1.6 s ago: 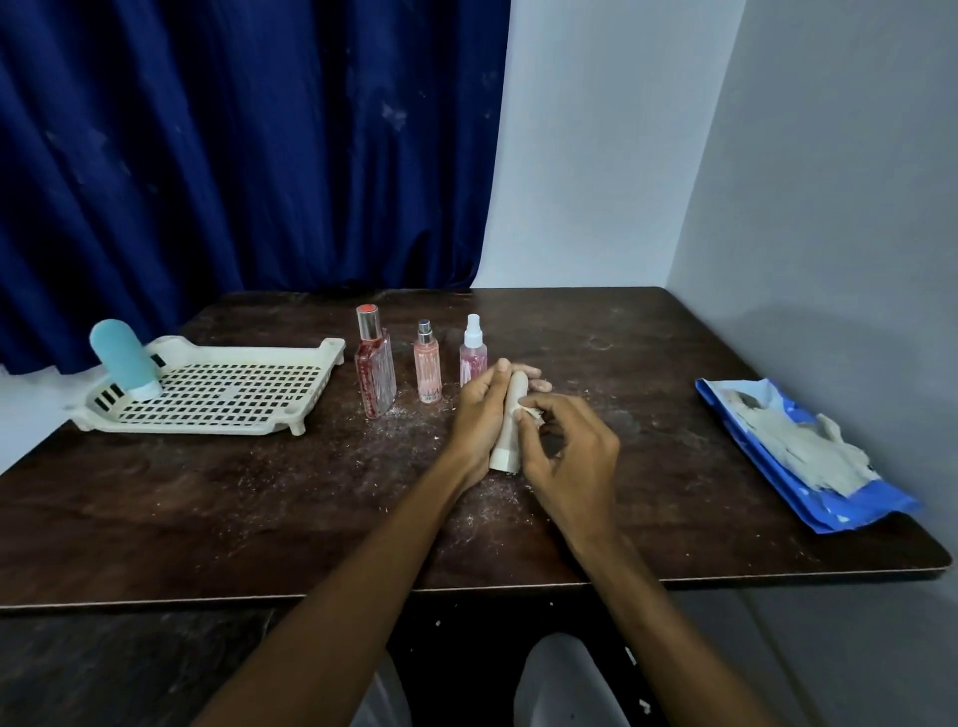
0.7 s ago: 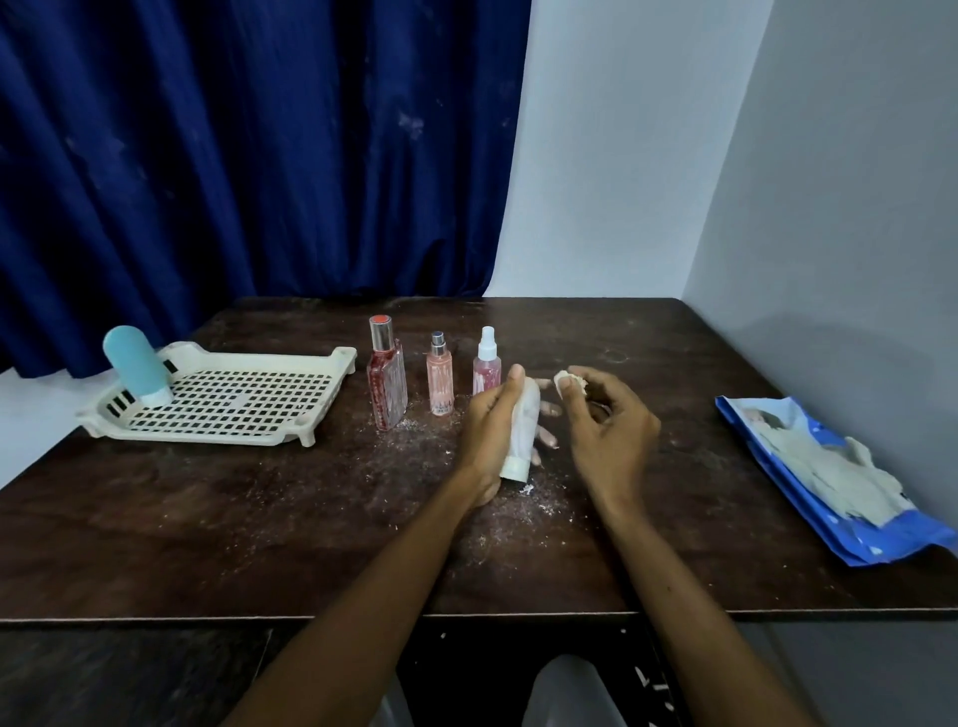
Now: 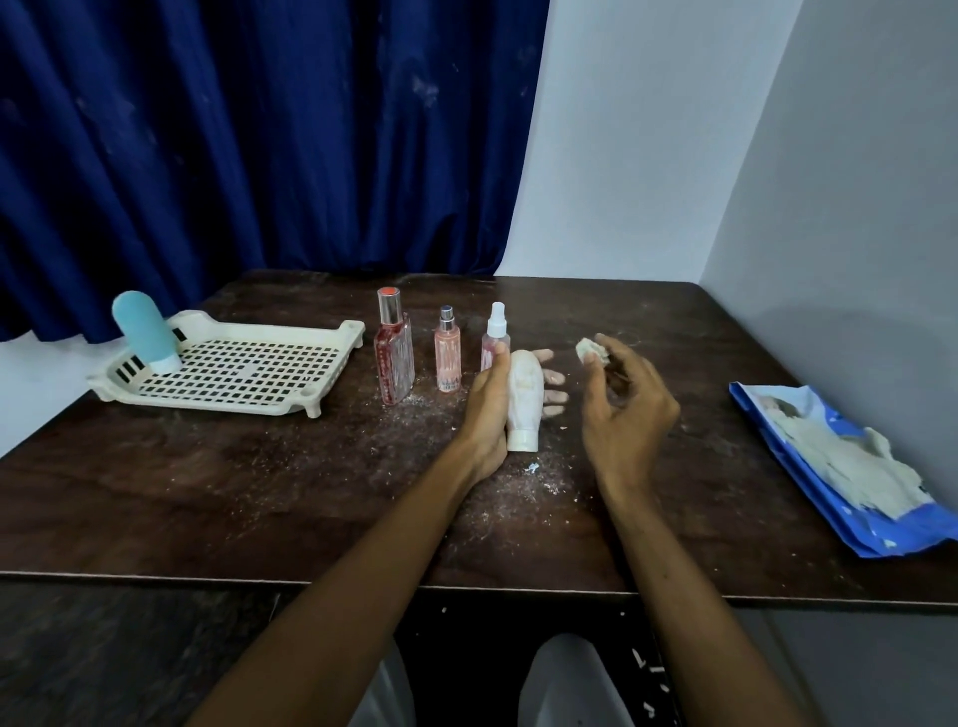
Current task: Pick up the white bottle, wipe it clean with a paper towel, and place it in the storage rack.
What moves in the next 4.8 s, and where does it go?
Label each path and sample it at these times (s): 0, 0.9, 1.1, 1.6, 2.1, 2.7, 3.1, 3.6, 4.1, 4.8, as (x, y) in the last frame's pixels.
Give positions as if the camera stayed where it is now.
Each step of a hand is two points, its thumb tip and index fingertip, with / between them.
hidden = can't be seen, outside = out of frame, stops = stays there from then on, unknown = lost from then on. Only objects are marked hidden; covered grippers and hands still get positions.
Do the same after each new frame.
crumpled paper towel: (591, 351) (541, 358) (542, 364) (542, 362) (545, 354) (545, 360) (542, 361) (536, 371) (551, 361) (552, 361)
left hand: (501, 341)/(551, 361) (510, 340)/(552, 372) (513, 338)/(566, 360) (511, 339)/(559, 367) (525, 342)/(555, 363) stops
right hand: (595, 354)/(600, 334) (551, 357)/(542, 345) (549, 364)/(542, 353) (547, 361)/(542, 347) (546, 362)/(546, 335) (550, 365)/(550, 346) (549, 363)/(549, 347) (542, 370)/(542, 351) (552, 361)/(554, 345) (555, 360)/(555, 343)

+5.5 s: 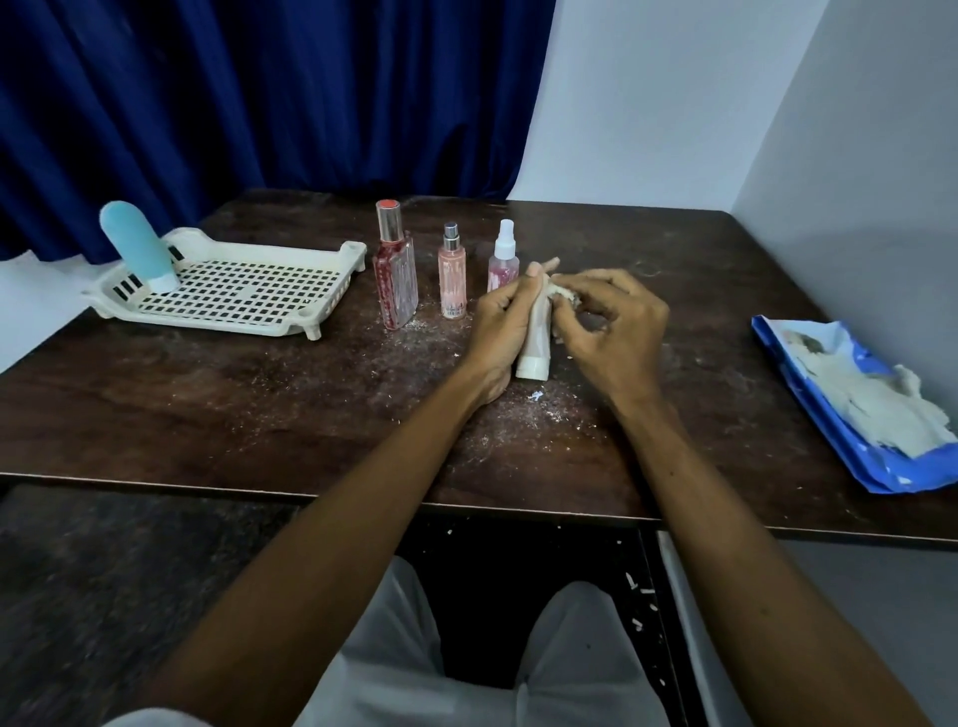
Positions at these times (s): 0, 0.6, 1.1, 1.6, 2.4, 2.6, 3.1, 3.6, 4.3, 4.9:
crumpled paper towel: (560, 292) (559, 306) (550, 313) (574, 286) (560, 292) (559, 297) (560, 292) (559, 300) (552, 305) (551, 298)
left hand: (542, 271)/(565, 268) (536, 272)/(558, 268) (537, 269)/(556, 267) (509, 264)/(557, 275) (519, 269)/(559, 294) (518, 268)/(563, 289) (536, 285)/(563, 289) (529, 282)/(559, 287) (527, 281)/(557, 289) (535, 288)/(557, 283)
right hand: (560, 292)/(561, 273) (553, 304)/(555, 283) (547, 311)/(547, 296) (579, 286)/(577, 266) (570, 299)/(564, 276) (563, 304)/(560, 282) (570, 299)/(565, 280) (567, 304)/(560, 285) (556, 309)/(551, 290) (555, 307)/(552, 287)

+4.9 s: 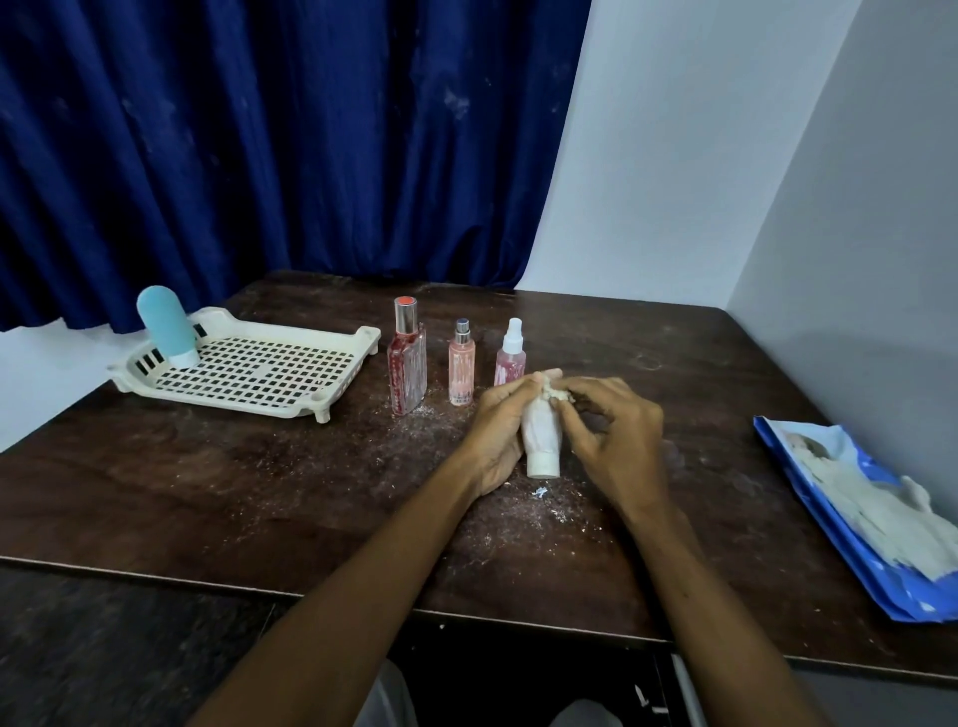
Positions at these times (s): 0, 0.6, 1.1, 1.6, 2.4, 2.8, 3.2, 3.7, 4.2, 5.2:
right hand: (561, 403)/(558, 384) (568, 398)/(560, 380) (557, 405)/(550, 387) (559, 413)/(551, 394) (582, 399)/(574, 381) (567, 408)/(563, 391) (561, 409)/(558, 394) (562, 412)/(556, 397) (572, 398)/(555, 379) (557, 413)/(556, 390)

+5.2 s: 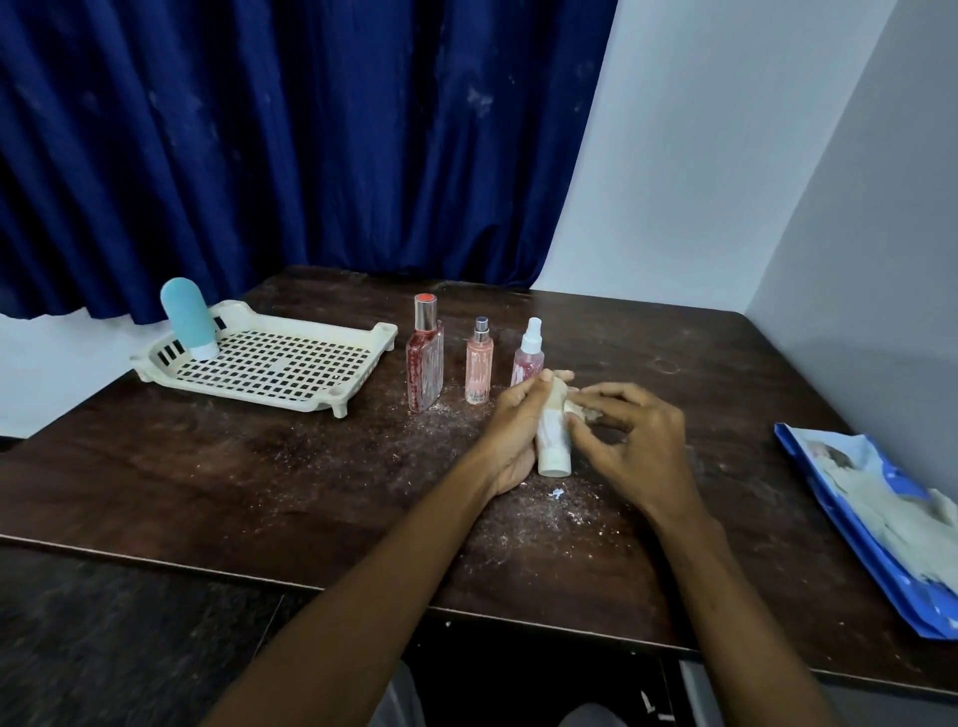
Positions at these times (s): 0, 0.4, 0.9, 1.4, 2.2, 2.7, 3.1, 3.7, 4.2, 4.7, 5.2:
crumpled paper towel: (573, 409) (579, 409) (576, 407) (576, 406) (578, 411) (579, 417) (581, 412) (602, 406) (582, 411) (577, 417) (585, 412)
left hand: (550, 375)/(574, 378) (551, 374)/(574, 376) (552, 374)/(575, 374) (547, 384)/(573, 380) (549, 386)/(573, 379) (549, 385)/(573, 380) (551, 383)/(574, 378) (546, 382)/(572, 372) (551, 381)/(575, 366) (552, 377)/(570, 360) (555, 377)/(571, 356)
right hand: (575, 415)/(575, 391) (574, 415)/(579, 401) (573, 416)/(574, 394) (575, 413)/(576, 394) (577, 414)/(579, 400) (578, 421)/(581, 409) (579, 416)/(580, 403) (596, 408)/(606, 390) (579, 415)/(585, 400) (570, 419)/(574, 405) (576, 415)/(583, 398)

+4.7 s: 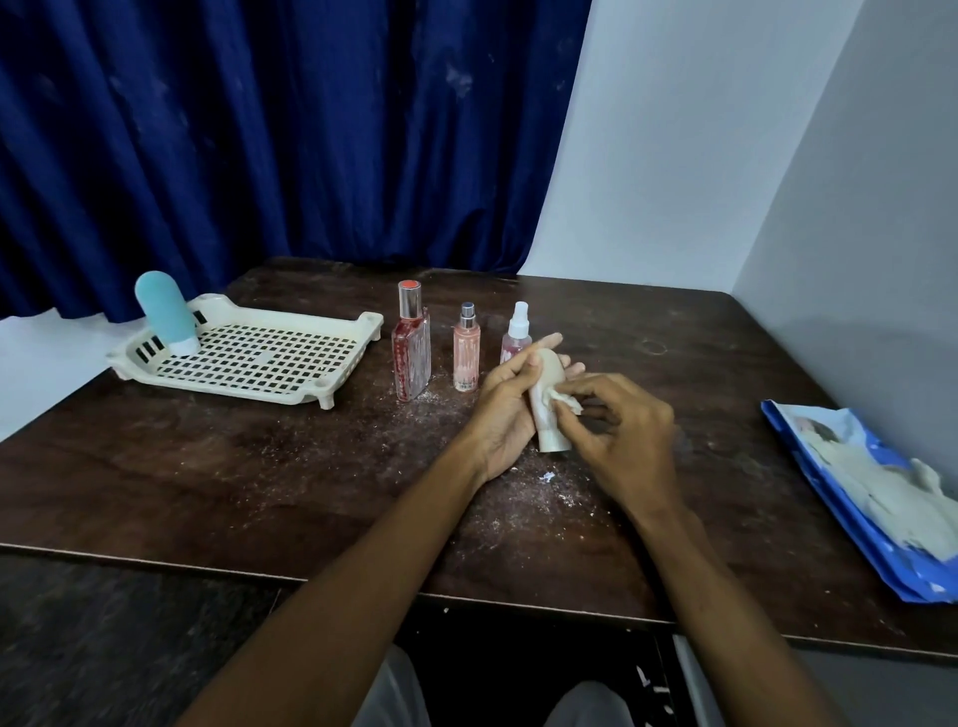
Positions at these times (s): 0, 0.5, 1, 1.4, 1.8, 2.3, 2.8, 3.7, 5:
crumpled paper towel: (566, 400) (573, 395) (571, 398) (567, 402) (570, 404) (569, 400) (565, 416) (607, 402) (588, 427)
right hand: (559, 402)/(563, 388) (565, 398)/(572, 381) (561, 404)/(566, 384) (560, 408)/(563, 388) (564, 409)/(565, 388) (561, 405)/(565, 388) (557, 421)/(562, 406) (597, 406)/(600, 392) (576, 432)/(579, 421)

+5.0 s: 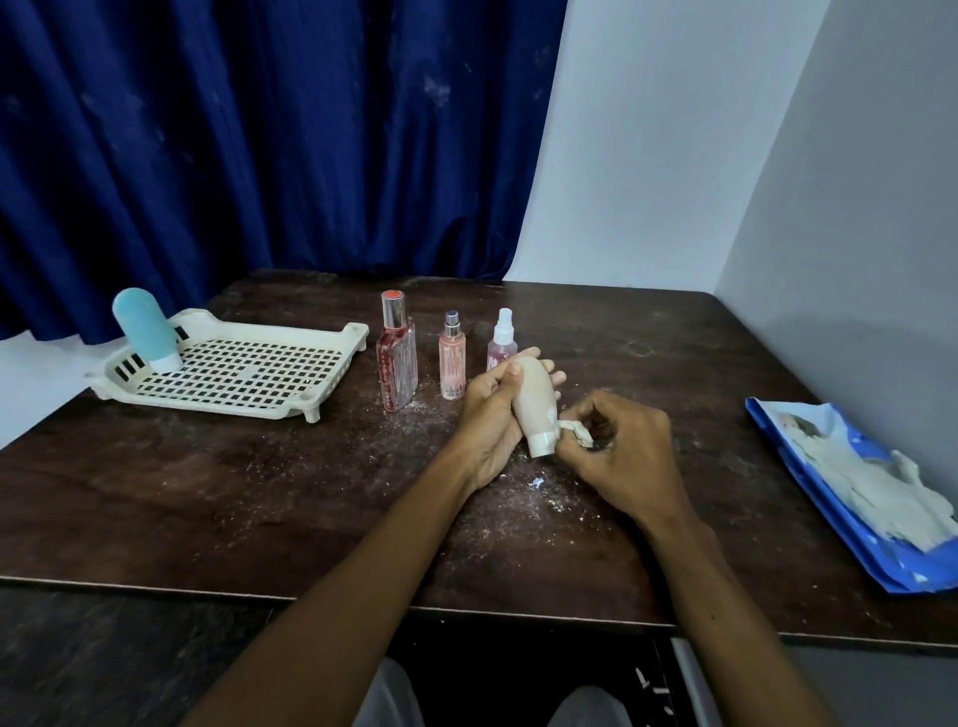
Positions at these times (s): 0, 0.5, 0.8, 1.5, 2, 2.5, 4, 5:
crumpled paper towel: (575, 432) (571, 420) (571, 427) (571, 423) (566, 411) (565, 412) (565, 442) (585, 430)
left hand: (519, 367)/(538, 357) (516, 364)/(538, 356) (517, 365)/(540, 356) (521, 366)/(542, 357) (522, 366)/(547, 356) (524, 367)/(552, 361) (537, 367)/(557, 368) (539, 367)/(542, 348)
right hand: (563, 437)/(565, 425) (561, 423)/(562, 411) (561, 429)/(569, 420) (561, 424)/(566, 417) (555, 413)/(560, 405) (556, 414)/(560, 403) (555, 446)/(554, 425) (585, 431)/(582, 414)

